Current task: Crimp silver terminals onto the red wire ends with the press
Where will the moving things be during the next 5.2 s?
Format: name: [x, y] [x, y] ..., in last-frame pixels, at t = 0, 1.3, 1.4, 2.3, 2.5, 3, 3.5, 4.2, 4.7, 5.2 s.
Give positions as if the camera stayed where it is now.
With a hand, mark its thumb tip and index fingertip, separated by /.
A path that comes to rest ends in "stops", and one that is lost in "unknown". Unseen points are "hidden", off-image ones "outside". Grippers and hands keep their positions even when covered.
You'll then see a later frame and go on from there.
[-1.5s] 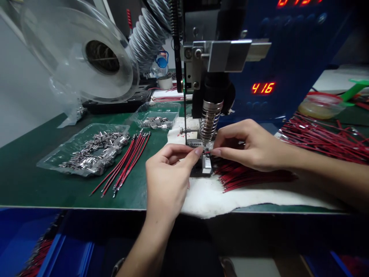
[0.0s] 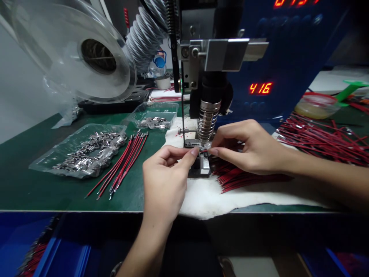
red and black wire: [220, 153] [222, 153] [222, 153] [222, 153] [221, 153] [221, 153] [221, 152] [228, 153] stops

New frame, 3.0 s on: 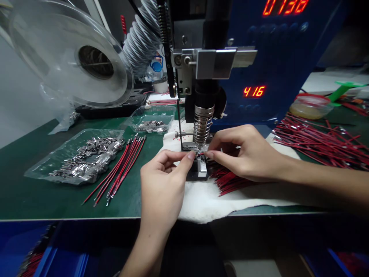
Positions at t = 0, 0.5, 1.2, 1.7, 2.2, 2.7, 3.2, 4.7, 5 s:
left hand: [195, 152]/[191, 159] [195, 153]/[190, 159] [195, 153]/[189, 159] [194, 152]/[189, 159] [195, 152]/[191, 161] [194, 152]/[191, 161] [194, 152]/[191, 162] [192, 152]/[191, 163] [185, 149]/[185, 161]

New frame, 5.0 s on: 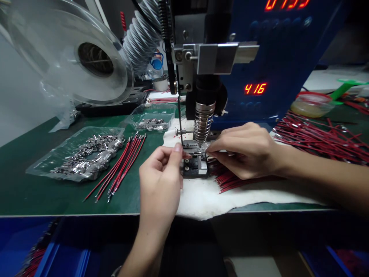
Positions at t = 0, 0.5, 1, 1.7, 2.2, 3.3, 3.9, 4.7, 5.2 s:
red and black wire: [225, 154] [222, 158] [223, 157] [231, 156] [234, 151] [233, 154] [223, 157] [231, 161] [227, 162]
left hand: [186, 147]/[185, 159] [182, 146]/[182, 161] [182, 146]/[183, 162] [184, 146]/[183, 161] [184, 147]/[183, 161] [183, 147]/[183, 161] [177, 145]/[179, 159] [181, 160]/[183, 162] [184, 160]/[184, 160]
right hand: [216, 154]/[212, 157] [220, 159]/[215, 161] [219, 158]/[211, 159] [217, 156]/[211, 158] [216, 149]/[212, 152] [219, 152]/[211, 158] [219, 156]/[210, 161] [214, 160]/[215, 160] [213, 162]/[213, 162]

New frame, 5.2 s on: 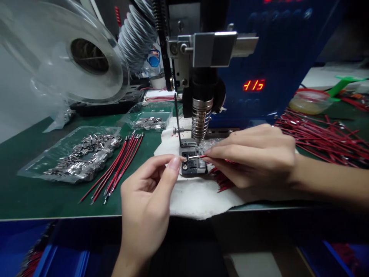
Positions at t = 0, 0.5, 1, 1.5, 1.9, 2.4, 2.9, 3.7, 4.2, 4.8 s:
red and black wire: [226, 161] [232, 161] [229, 183] [123, 152] [120, 165] hidden hidden hidden hidden hidden
silver terminal: [193, 157] [199, 159] [204, 182] [129, 121] hidden hidden hidden hidden hidden hidden
silver terminal: hidden hidden hidden hidden hidden hidden hidden hidden [95, 160] [148, 139]
left hand: [182, 159]/[182, 159] [185, 165]/[192, 168] [231, 186]/[245, 196] [132, 143]/[121, 162] [131, 155]/[118, 163] [109, 135]/[92, 153] [106, 149]/[95, 159] [103, 149]/[93, 161] [96, 160]/[92, 161] [150, 141]/[146, 140]
right hand: [212, 160]/[212, 160] [214, 162]/[215, 162] [229, 195]/[225, 183] [231, 169]/[235, 168] [233, 176]/[230, 171] [233, 179]/[227, 173] [232, 179]/[228, 175] [231, 179]/[227, 176] [232, 173]/[228, 173] [229, 178]/[223, 179]

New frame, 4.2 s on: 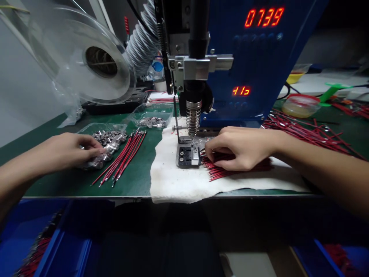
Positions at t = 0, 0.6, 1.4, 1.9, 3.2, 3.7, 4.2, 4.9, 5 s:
red and black wire: hidden [221, 163] [220, 148] [211, 142] [212, 146] stops
silver terminal: [104, 152] [151, 132] [186, 142] [189, 140] [192, 144] stops
left hand: [105, 152]/[101, 152] [153, 133]/[149, 133] [186, 144]/[185, 143] [189, 144]/[190, 141] [191, 141]/[184, 145] stops
right hand: [220, 164]/[217, 164] [217, 168]/[213, 169] [212, 153]/[209, 156] [205, 145]/[200, 145] [203, 145]/[204, 147] stops

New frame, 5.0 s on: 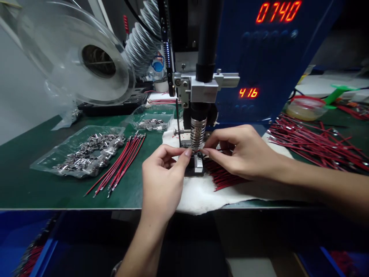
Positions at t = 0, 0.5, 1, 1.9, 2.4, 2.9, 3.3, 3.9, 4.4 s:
red and black wire: [216, 152] [216, 153] [216, 153] [223, 154] [222, 152] [228, 151] [226, 152] [222, 154] [221, 154]
right hand: [208, 151]/[208, 154] [209, 151]/[207, 154] [208, 152]/[207, 154] [208, 155]/[206, 156] [210, 156]/[206, 154] [216, 154]/[211, 156] [214, 155]/[208, 158] [209, 157]/[203, 158] [209, 156]/[203, 155]

